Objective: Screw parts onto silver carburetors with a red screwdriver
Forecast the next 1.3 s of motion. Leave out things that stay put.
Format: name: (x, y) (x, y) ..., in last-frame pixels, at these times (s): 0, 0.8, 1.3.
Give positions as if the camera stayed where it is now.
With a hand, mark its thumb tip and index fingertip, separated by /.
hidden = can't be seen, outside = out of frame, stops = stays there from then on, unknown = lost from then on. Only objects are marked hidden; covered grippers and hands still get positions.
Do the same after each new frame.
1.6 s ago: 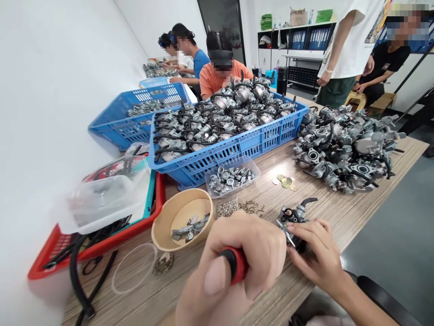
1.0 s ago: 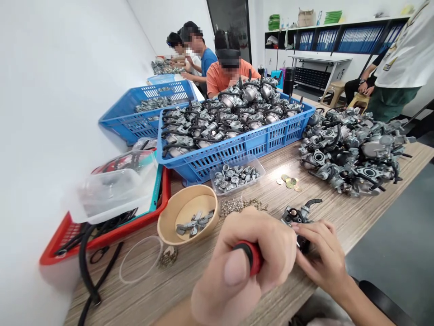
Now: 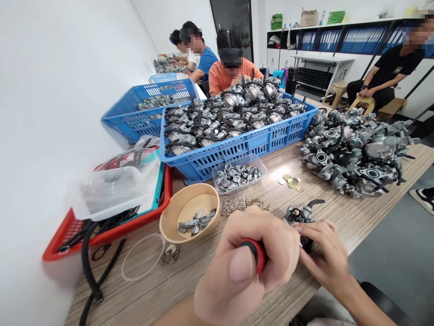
red and black screwdriver: (254, 256) (264, 246) (292, 262)

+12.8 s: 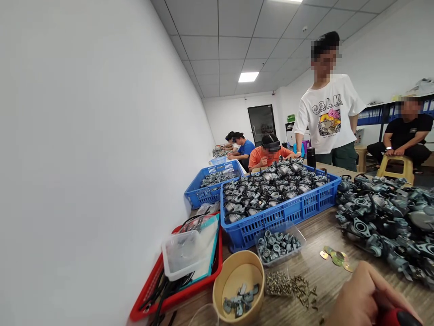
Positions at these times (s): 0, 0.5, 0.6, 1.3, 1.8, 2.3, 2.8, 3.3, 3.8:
red and black screwdriver: hidden hidden hidden (340, 296) (320, 264) stops

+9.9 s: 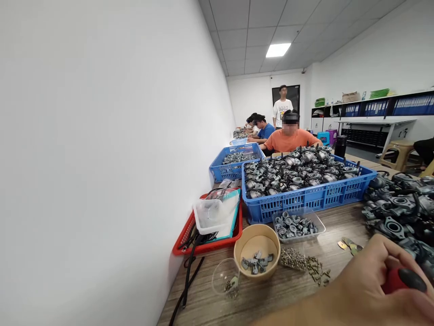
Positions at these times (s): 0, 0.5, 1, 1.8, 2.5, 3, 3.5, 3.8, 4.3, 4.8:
red and black screwdriver: (401, 281) (394, 272) (372, 248) (382, 257) (380, 259) (402, 268) (433, 295) (433, 304) (427, 291) (388, 256)
silver carburetor with black lever: hidden hidden hidden (379, 310) (388, 317) (384, 319) outside (365, 292) outside (375, 305)
left hand: outside/(422, 286) outside/(399, 264) (413, 273)/(385, 242) (416, 277)/(393, 251) (402, 274)/(389, 258) (417, 291)/(420, 267) outside outside outside/(430, 278) (405, 268)/(393, 252)

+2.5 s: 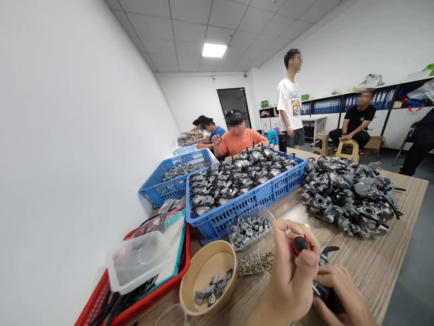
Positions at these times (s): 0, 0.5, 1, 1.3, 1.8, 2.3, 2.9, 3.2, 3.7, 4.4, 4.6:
red and black screwdriver: (301, 246) (314, 248) (331, 263) (332, 272) (328, 262) (306, 241) (311, 246) (316, 252) (308, 254) (309, 250) (306, 249)
silver carburetor with black lever: (323, 281) (322, 282) (328, 290) (308, 267) (328, 286) (315, 275) (316, 279) stops
left hand: (313, 255)/(308, 241) (322, 267)/(324, 241) (337, 275)/(336, 246) (339, 277)/(337, 260) (334, 270)/(330, 248) (316, 247)/(310, 234) (322, 251)/(311, 244) (326, 256)/(314, 247) (309, 255)/(312, 241) (321, 252)/(317, 239) (318, 251)/(317, 238)
right hand: (313, 293)/(312, 281) (312, 294)/(310, 280) (310, 295)/(309, 281) (312, 294)/(309, 280) (309, 291)/(309, 282) (316, 286)/(313, 282) (316, 284)/(313, 277) (305, 281)/(306, 262) (305, 277)/(303, 263) (304, 278)/(305, 266) (303, 277)/(304, 266)

